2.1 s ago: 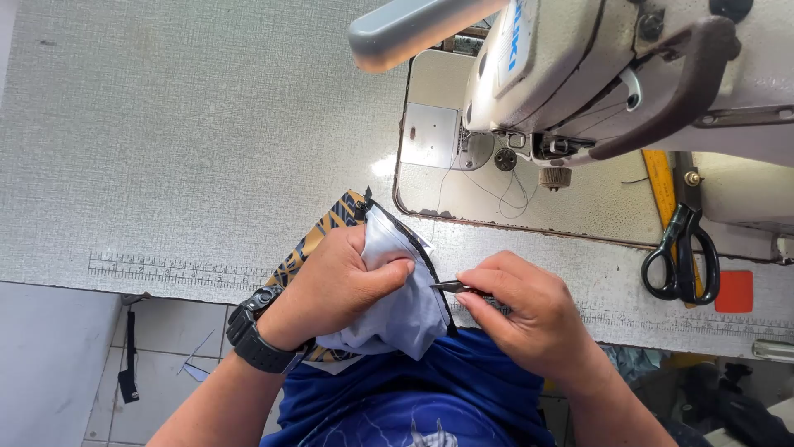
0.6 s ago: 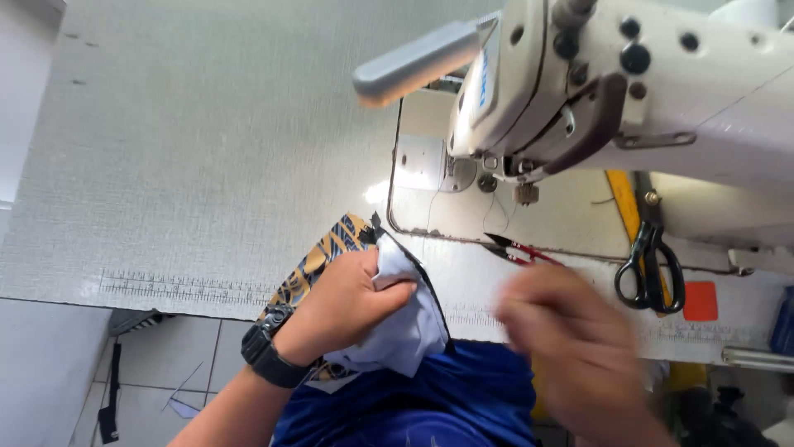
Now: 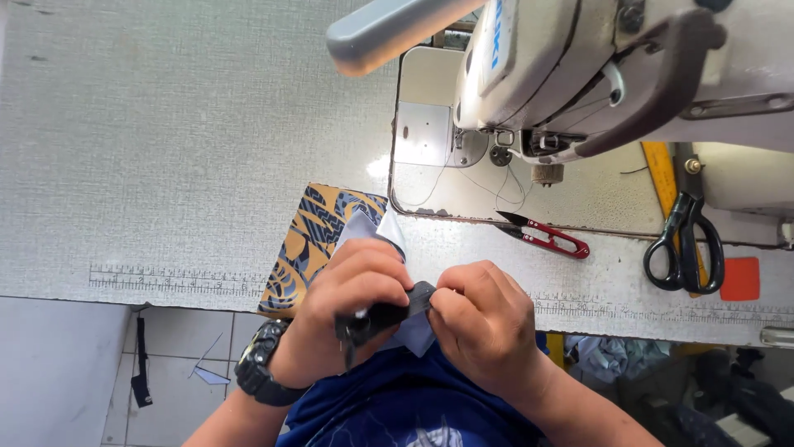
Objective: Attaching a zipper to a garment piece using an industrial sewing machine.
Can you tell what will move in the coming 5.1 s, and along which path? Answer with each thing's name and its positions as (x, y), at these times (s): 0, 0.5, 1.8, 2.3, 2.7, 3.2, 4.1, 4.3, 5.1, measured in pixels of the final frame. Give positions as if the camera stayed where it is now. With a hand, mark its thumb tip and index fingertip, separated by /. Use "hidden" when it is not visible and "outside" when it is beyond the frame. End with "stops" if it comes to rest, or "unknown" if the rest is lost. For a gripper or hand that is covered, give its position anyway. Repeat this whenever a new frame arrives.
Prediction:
red-handled thread snips: (545, 235) (545, 235) (549, 237) (484, 294) (470, 310) (466, 314) stops
left hand: (406, 314)/(404, 302) (400, 311)/(402, 315) (389, 315)/(397, 324) (406, 317)/(414, 325) (399, 317)/(410, 328) stops
right hand: (435, 293)/(443, 302) (436, 302)/(440, 310) (537, 252)/(551, 219) (484, 307)/(472, 291) (457, 323)/(458, 308) (453, 325)/(455, 316) stops

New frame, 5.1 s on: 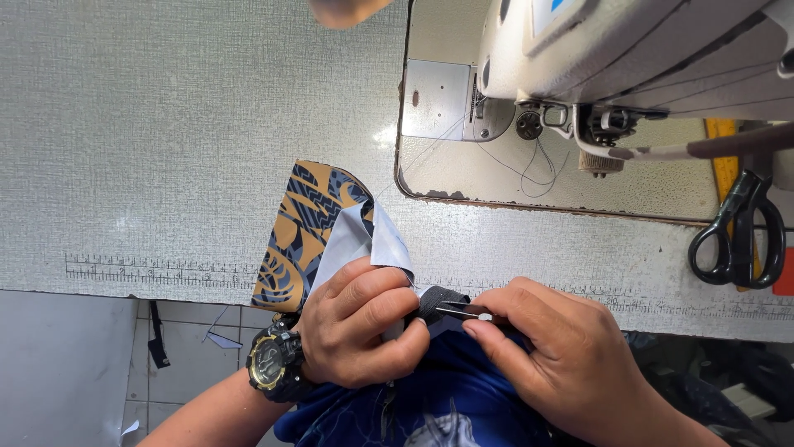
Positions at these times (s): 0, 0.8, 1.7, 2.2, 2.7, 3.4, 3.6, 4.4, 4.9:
tan and navy patterned fabric piece with pale lining and black zipper: (349, 246) (348, 246) (349, 246) (347, 247) (347, 246) (348, 246) (347, 245) (334, 257) (334, 271)
red-handled thread snips: (485, 317) (484, 315) (482, 315) (483, 315) (482, 314) (543, 253) (552, 245) (586, 213) (586, 213)
left hand: (407, 319)/(420, 328) (407, 318)/(420, 328) (408, 311)/(419, 325) (410, 313)/(419, 326) (408, 314)/(420, 326) (408, 307)/(416, 321) (404, 308)/(415, 312) (402, 315)/(411, 313) (398, 293)/(397, 296)
right hand: (470, 327)/(475, 316) (470, 325)/(474, 314) (468, 322)/(469, 310) (468, 323)/(470, 312) (467, 322)/(470, 309) (513, 256)/(524, 234) (524, 240)/(532, 209) (437, 318)/(440, 333) (457, 284)/(445, 292)

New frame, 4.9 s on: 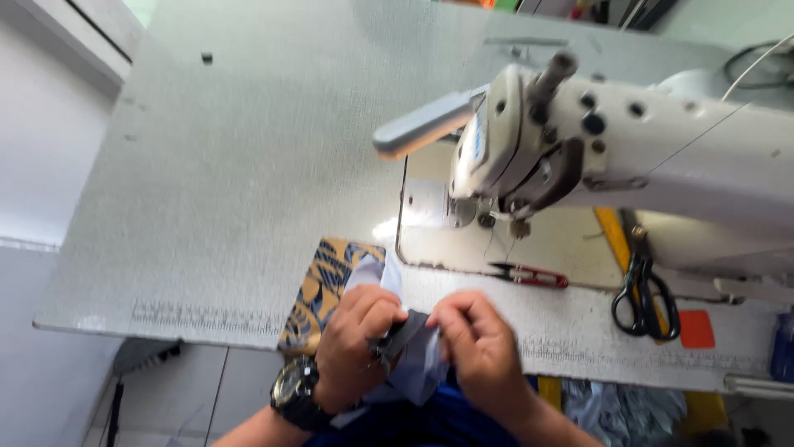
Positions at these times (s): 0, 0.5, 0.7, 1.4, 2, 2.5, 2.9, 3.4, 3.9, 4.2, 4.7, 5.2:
tan and navy patterned fabric piece with pale lining and black zipper: (354, 304) (358, 298) (358, 299) (361, 303) (372, 308) stops
left hand: (399, 320)/(398, 323) (404, 317)/(405, 322) (407, 316)/(408, 321) (399, 305)/(394, 306) (402, 288)/(385, 316) (412, 315)/(400, 332) (412, 317)/(392, 334) (413, 315)/(395, 333) (412, 315)/(391, 333) (413, 314)/(395, 333) (412, 316)/(382, 336) (412, 317)/(387, 337)
right hand: (441, 315)/(432, 323) (428, 321)/(423, 315) (439, 324)/(438, 328) (430, 358)/(435, 339) (428, 328)/(425, 294) (424, 319)/(432, 294) (431, 317)/(435, 294) (431, 316)/(431, 314) (441, 311)/(443, 313) (429, 315)/(430, 315) (437, 314)/(440, 318) (432, 312)/(431, 315)

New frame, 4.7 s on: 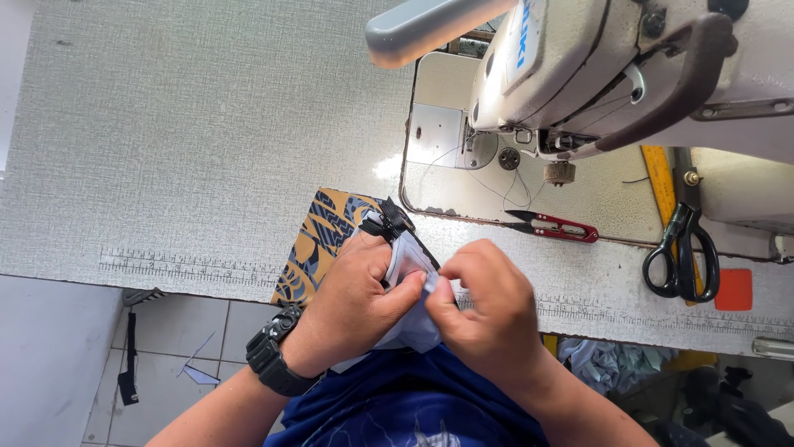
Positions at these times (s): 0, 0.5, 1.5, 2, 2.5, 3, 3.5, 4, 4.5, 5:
red-handled thread snips: (553, 226) (553, 226) (448, 323) stops
right hand: (449, 275)/(452, 280) (442, 271)/(441, 275) (437, 302)/(448, 308) (438, 300)/(449, 307) (437, 301)/(447, 307) (438, 301)/(450, 307) (437, 300)/(449, 308) (437, 300)/(448, 308) (437, 300)/(448, 306) (447, 297)/(457, 298)

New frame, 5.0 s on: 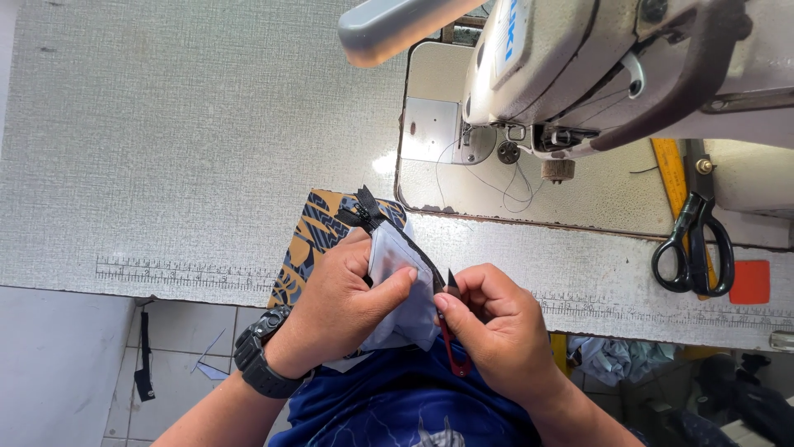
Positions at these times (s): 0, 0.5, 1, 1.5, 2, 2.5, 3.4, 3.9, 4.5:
tan and navy patterned fabric piece with pale lining and black zipper: (368, 269) (368, 265) (362, 266) (362, 264) (360, 271) (362, 259) (359, 252) (354, 253) (350, 248)
red-handled thread snips: (452, 324) (616, 218) (616, 218) (616, 218) (616, 218) (616, 218) (616, 218) (616, 218) (489, 280)
left hand: (409, 273)/(385, 296) (410, 266)/(384, 289) (416, 268)/(392, 286) (413, 269)/(380, 285) (408, 280)/(404, 282) (407, 306)/(405, 306) (407, 293)/(406, 309) stops
right hand: (444, 299)/(454, 301) (451, 274)/(450, 265) (438, 275)/(442, 283) (477, 260)/(477, 266) (428, 286)/(421, 287) (436, 292)/(438, 297) (437, 292)/(429, 283) (493, 250)/(491, 238) (491, 282)/(481, 262)

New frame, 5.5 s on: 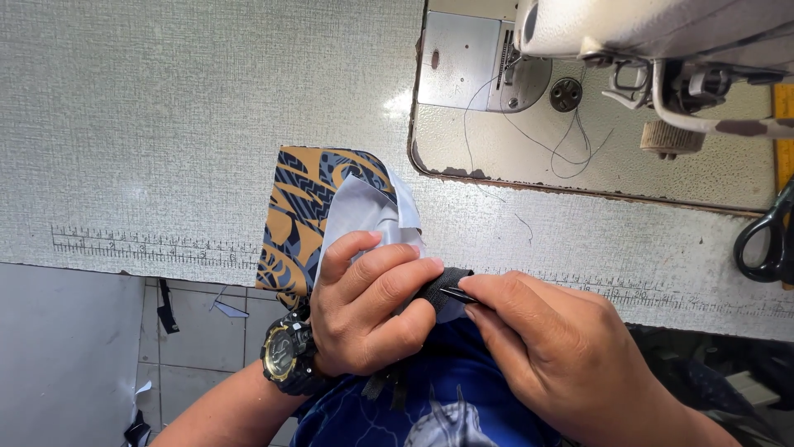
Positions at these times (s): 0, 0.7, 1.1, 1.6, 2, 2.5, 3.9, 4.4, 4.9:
tan and navy patterned fabric piece with pale lining and black zipper: (347, 238) (347, 239) (347, 241) (347, 247) (333, 256) (327, 259) (328, 257) (320, 278) (344, 265)
red-handled thread snips: (481, 302) (484, 301) (484, 301) (561, 253) (622, 215) stops
left hand: (421, 299)/(419, 312) (420, 298)/(422, 308) (422, 298)/(423, 309) (415, 292)/(420, 306) (413, 286)/(419, 295) (410, 282)/(415, 289) (408, 275)/(415, 289) (407, 293)/(391, 305) (410, 265)/(409, 240)
right hand: (475, 314)/(465, 290) (473, 315)/(467, 287) (472, 314)/(465, 290) (546, 227)/(542, 209) (440, 296)/(432, 276) (436, 352)/(434, 361) (449, 299)/(448, 300) (428, 293)/(421, 305) (434, 274)/(443, 217)

